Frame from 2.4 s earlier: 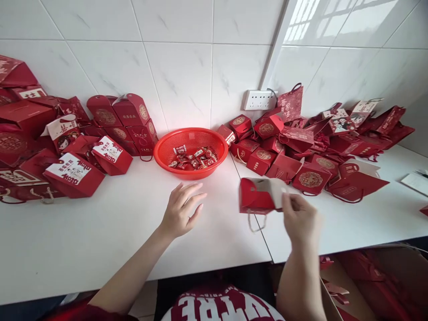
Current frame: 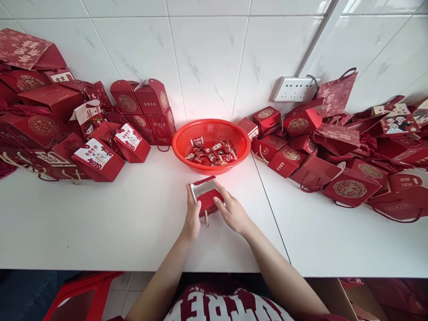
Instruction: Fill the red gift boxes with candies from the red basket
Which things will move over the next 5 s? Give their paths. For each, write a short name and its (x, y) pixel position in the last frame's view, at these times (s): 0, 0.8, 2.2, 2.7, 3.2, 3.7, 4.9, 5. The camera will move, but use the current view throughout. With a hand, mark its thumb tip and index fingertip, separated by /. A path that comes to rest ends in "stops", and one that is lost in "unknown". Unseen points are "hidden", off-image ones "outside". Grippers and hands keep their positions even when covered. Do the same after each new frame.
red gift box with beige cord handle: (207, 196) (210, 202) (213, 191) (213, 191) (214, 192) (219, 190) stops
left hand: (199, 202)/(190, 184) (197, 189)/(200, 183) unknown
right hand: (216, 198)/(214, 181) (234, 213)/(227, 214) unknown

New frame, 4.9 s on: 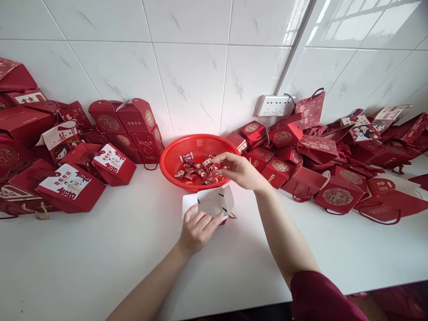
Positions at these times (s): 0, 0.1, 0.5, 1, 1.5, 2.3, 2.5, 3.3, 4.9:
small red and gold candy: (215, 167) (220, 176) (215, 194) (214, 207) stops
small dark red candy: hidden hidden hidden hidden (199, 176) (215, 172) (202, 210) stops
left hand: (215, 219)/(223, 216) (216, 219)/(224, 217) (220, 223)/(226, 218) (218, 227)/(225, 216) (168, 205)/(157, 187) (166, 193)/(162, 188) (166, 195)/(164, 190) (191, 203)/(196, 207) (189, 197)/(190, 202)
right hand: (220, 172)/(213, 164) (226, 179)/(217, 172) (223, 194)/(217, 200) (216, 173)/(213, 172) (208, 186)/(200, 179) (223, 177)/(215, 170) (235, 197)/(219, 187) (224, 193)/(236, 204) (215, 163)/(213, 159)

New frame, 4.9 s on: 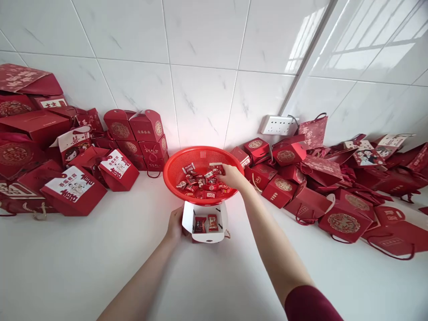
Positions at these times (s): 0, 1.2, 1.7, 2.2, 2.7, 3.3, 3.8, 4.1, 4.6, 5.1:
red gift box with beige cord handle: (206, 223) (207, 222) (207, 222) (207, 222) (207, 222) (207, 222) (218, 226) (214, 227) (211, 226) (215, 235)
large red and white candy packet: (217, 169) (201, 183) (203, 188) (203, 189) (207, 192) (211, 202) (219, 208) (220, 219) (221, 233) (221, 233)
left hand: (190, 208)/(191, 214) (197, 186)/(203, 194) (200, 189)/(198, 192) (207, 192)/(206, 190) (209, 193)/(208, 190) (197, 197)/(191, 203) (196, 225)/(197, 216) (192, 222)/(193, 216) (198, 217)/(200, 207) (204, 216)/(207, 207)
right hand: (219, 175)/(217, 171) (202, 183)/(198, 190) (211, 178)/(205, 186) (208, 187)/(210, 190) (210, 191)/(205, 188) (217, 202)/(216, 199) (231, 209)/(227, 205) (226, 210)/(223, 212) (224, 199)/(220, 202) (225, 222)/(219, 219)

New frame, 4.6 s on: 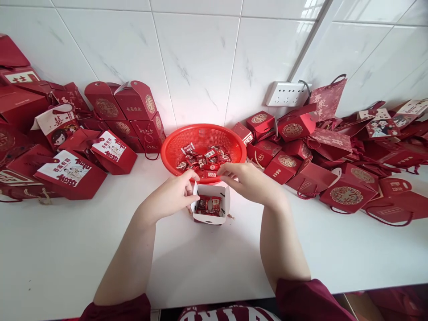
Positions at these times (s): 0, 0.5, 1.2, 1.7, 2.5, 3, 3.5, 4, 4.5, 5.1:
red gift box with beige cord handle: (210, 205) (215, 214) (229, 215) (231, 234) (219, 217) (220, 227) (218, 230) (213, 242) (141, 199) (148, 154)
left hand: (197, 197)/(199, 188) (203, 196)/(206, 187) (206, 219)/(211, 215) (207, 225)/(217, 209) (205, 208)/(205, 188) (207, 215)/(214, 206) (210, 222)/(215, 205) (210, 258)/(212, 233) (153, 205)/(141, 189) (155, 159)/(146, 149)
right hand: (224, 178)/(219, 181) (225, 201)/(218, 198) (240, 201)/(232, 186) (240, 207)/(242, 219) (227, 210)/(222, 193) (236, 243)/(219, 209) (225, 221)/(217, 210) (218, 223)/(210, 217) (215, 221)/(209, 215) (214, 225)/(206, 221)

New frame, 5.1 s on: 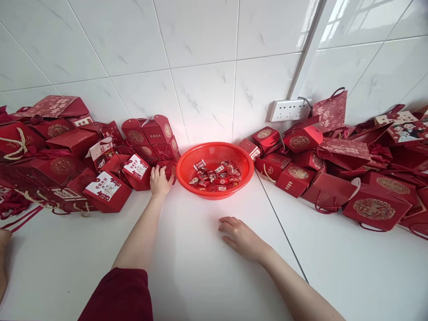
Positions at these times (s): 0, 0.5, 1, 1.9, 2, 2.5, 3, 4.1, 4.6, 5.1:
red gift box with white label and red cord: (328, 191) (328, 191) (336, 190) (245, 243) (228, 223) (211, 220) (218, 231) (225, 231) (216, 226) (215, 225)
left hand: (172, 175)/(165, 167) (175, 174)/(161, 161) (190, 211)/(180, 200) (203, 207)/(204, 197) (219, 209)/(222, 194) (196, 214)/(204, 201) (216, 227)/(226, 231) (212, 230)/(212, 222) (196, 212)/(202, 215) (195, 218)/(186, 221)
right hand: (226, 237)/(218, 234) (226, 238)/(219, 232) (320, 177)/(320, 169) (266, 227)/(249, 238) (243, 225)/(231, 236) (238, 230)/(222, 230) (228, 231)/(221, 231) (242, 209)/(241, 209) (235, 214)/(242, 217) (235, 215)/(244, 223)

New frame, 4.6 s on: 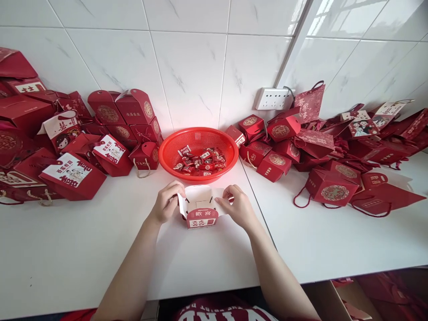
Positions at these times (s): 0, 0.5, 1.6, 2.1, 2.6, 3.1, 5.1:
left hand: (180, 196)/(185, 199) (178, 202)/(169, 206) (194, 204)/(181, 215) (187, 196)/(173, 207) (181, 218)/(185, 224) (181, 213)/(179, 226) (186, 197)/(187, 197)
right hand: (218, 197)/(225, 200) (218, 198)/(226, 205) (217, 204)/(224, 215) (214, 209)/(203, 209) (224, 192)/(223, 186) (225, 195)/(221, 196) (196, 167)/(197, 164)

